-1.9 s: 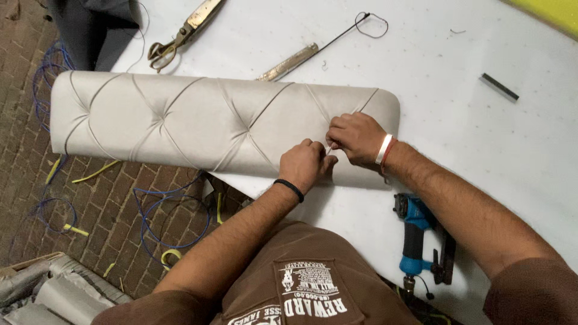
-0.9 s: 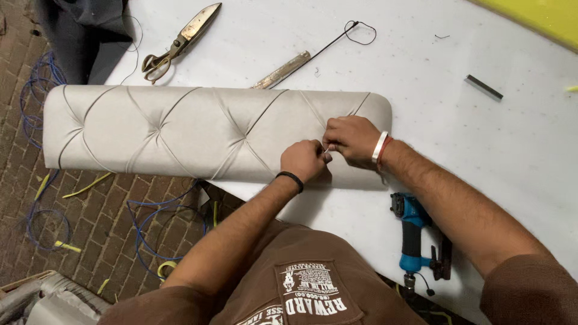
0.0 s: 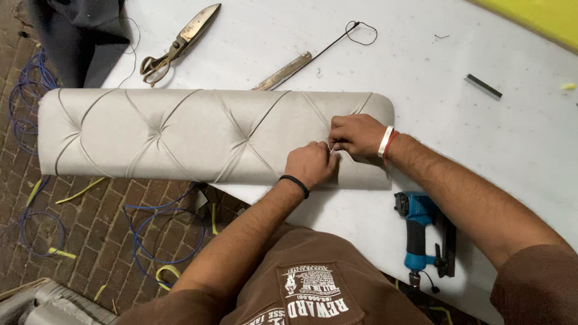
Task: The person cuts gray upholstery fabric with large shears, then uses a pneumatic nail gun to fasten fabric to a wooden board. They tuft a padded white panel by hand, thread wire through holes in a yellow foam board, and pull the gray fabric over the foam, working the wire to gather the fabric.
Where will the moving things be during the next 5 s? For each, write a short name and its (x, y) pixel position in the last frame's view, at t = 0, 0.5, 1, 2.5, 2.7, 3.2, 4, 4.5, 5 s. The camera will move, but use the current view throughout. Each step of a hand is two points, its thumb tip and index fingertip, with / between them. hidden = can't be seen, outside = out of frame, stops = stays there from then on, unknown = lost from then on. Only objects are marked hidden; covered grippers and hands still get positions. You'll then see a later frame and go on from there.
left hand: (336, 155)/(322, 155) (338, 153)/(331, 155) (337, 160)/(327, 161) (318, 171)/(308, 172) (311, 167)/(303, 167) (292, 140)/(295, 148) (321, 166)/(312, 168) (295, 164)/(296, 161) (247, 150)/(246, 145)
right hand: (333, 149)/(335, 144) (338, 152)/(337, 146) (340, 152)/(339, 149) (327, 173)/(334, 152) (321, 175)/(330, 147) (297, 201)/(306, 156) (323, 164)/(327, 161) (308, 203)/(309, 174) (282, 174)/(283, 167)

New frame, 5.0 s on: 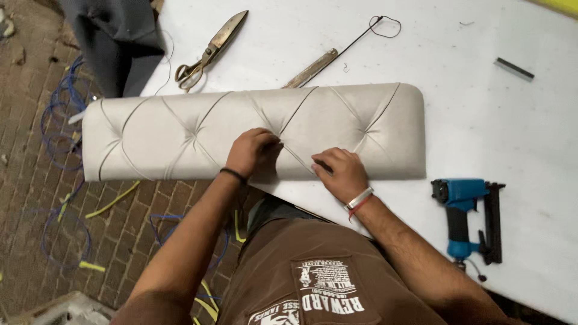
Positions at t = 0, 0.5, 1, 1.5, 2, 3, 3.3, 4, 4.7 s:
long white tufted panel: (254, 135) (262, 149) (259, 149) (261, 151) (258, 148) (247, 129) (249, 128) (249, 126) (237, 128)
left hand: (277, 146)/(276, 141) (291, 156)/(291, 155) (291, 152)/(291, 152) (292, 152)/(295, 153) (292, 151)/(295, 147) (284, 129)/(278, 124) (282, 124)/(277, 121) (200, 124)/(200, 121) (204, 118)/(198, 119)
right hand: (314, 167)/(315, 160) (300, 163)/(300, 165) (320, 188)/(325, 190) (328, 186)/(331, 188) (302, 161)/(306, 161) (280, 123)/(277, 117) (281, 122)/(280, 117) (227, 123)/(219, 115) (197, 114)/(194, 107)

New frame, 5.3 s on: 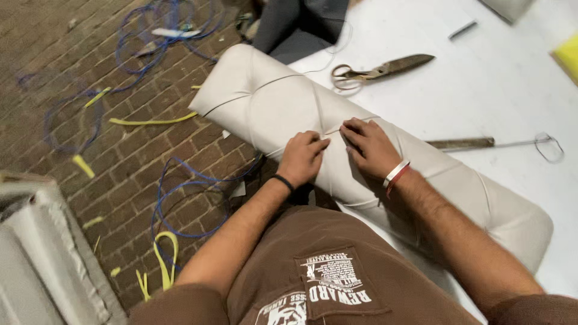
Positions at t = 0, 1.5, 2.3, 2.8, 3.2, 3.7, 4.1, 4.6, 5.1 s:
long white tufted panel: (366, 158) (378, 189) (371, 187) (372, 180) (370, 177) (372, 179) (370, 184) (371, 188) (364, 190)
left hand: (320, 152)/(328, 143) (330, 162)/(330, 162) (335, 165)/(340, 133) (358, 202)/(359, 163) (355, 199)/(356, 160) (374, 198)/(385, 168) (380, 192)/(390, 187) (392, 184)/(406, 156) (385, 178)/(402, 157)
right hand: (347, 147)/(342, 129) (329, 170)/(334, 177) (392, 227)/(428, 221) (374, 206)/(414, 184) (369, 222)/(397, 177) (398, 210)/(413, 186) (413, 214)/(414, 211) (410, 196)/(449, 182) (480, 273)/(520, 272)

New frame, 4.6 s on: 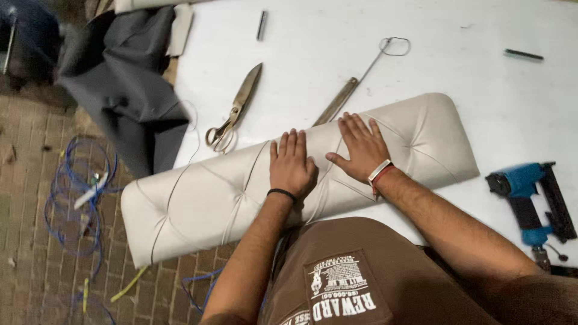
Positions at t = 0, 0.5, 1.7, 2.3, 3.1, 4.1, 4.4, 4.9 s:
long white tufted panel: (300, 177) (301, 183) (283, 178) (289, 179) (285, 181) outside outside outside
left hand: (309, 160)/(300, 132) (303, 160)/(299, 134) (204, 212)/(175, 203) (240, 238)/(227, 194) (203, 233)/(221, 192) (308, 39)/outside outside outside
right hand: (329, 156)/(343, 120) (423, 158)/(446, 130) (242, 182)/(248, 144) (252, 177)/(255, 146) (347, 185)/(342, 186) (369, 21)/(354, 18) (310, 19)/(316, 17) outside/(511, 3)

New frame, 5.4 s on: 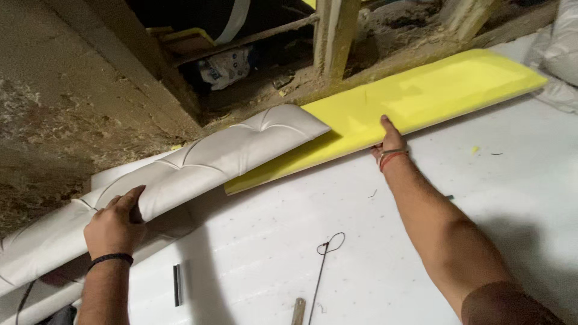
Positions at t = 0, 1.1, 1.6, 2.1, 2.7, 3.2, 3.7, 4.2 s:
long white tufted panel: (149, 191) (158, 223) stops
yellow foam-covered board: (384, 110) outside outside outside outside outside outside outside
long wire needle with thread loop: (316, 291) (316, 291) (316, 291) (316, 291) (316, 291) (296, 277) (331, 213) (489, 138)
blue pneumatic nail gun: outside outside outside (524, 324) outside stops
left hand: (134, 205)/(143, 188) outside outside outside outside outside outside outside
right hand: (384, 113)/(380, 117) (482, 266)/(468, 257) outside outside/(482, 301) (516, 248)/(519, 247) (304, 272)/(290, 272) (331, 213)/(326, 208) (535, 75)/(547, 61)

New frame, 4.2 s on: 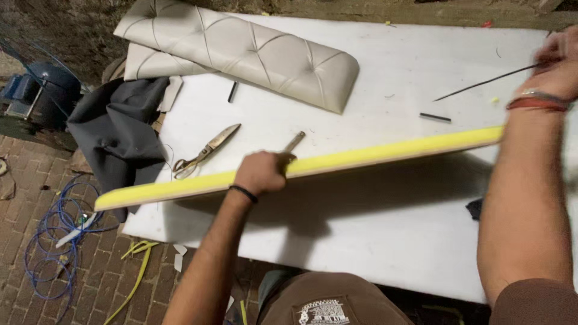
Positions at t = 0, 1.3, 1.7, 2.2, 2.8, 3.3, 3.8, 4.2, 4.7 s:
yellow foam-covered board: (312, 164) (294, 160) (295, 155) (290, 153) (292, 154) (301, 150) (316, 148) stops
long wire needle with thread loop: (501, 77) (377, 199) (437, 222) (461, 197) (458, 185) (424, 223) (300, 238) (290, 246) (292, 232)
left hand: (280, 174)/(292, 158) (302, 151)/(285, 137) (298, 146)/(282, 133) (290, 142)/(274, 130) (292, 143)/(273, 131) (294, 144)/(279, 129) (247, 154)/(237, 139) (251, 134)/(247, 131) (256, 139)/(248, 131)
right hand: (564, 29)/outside (362, 189)/(361, 179) (429, 226)/(429, 208) (455, 192)/(453, 178) (448, 174)/(442, 161) (415, 204)/(411, 193) (289, 221)/(295, 203) (282, 223)/(288, 207) (281, 198)/(286, 184)

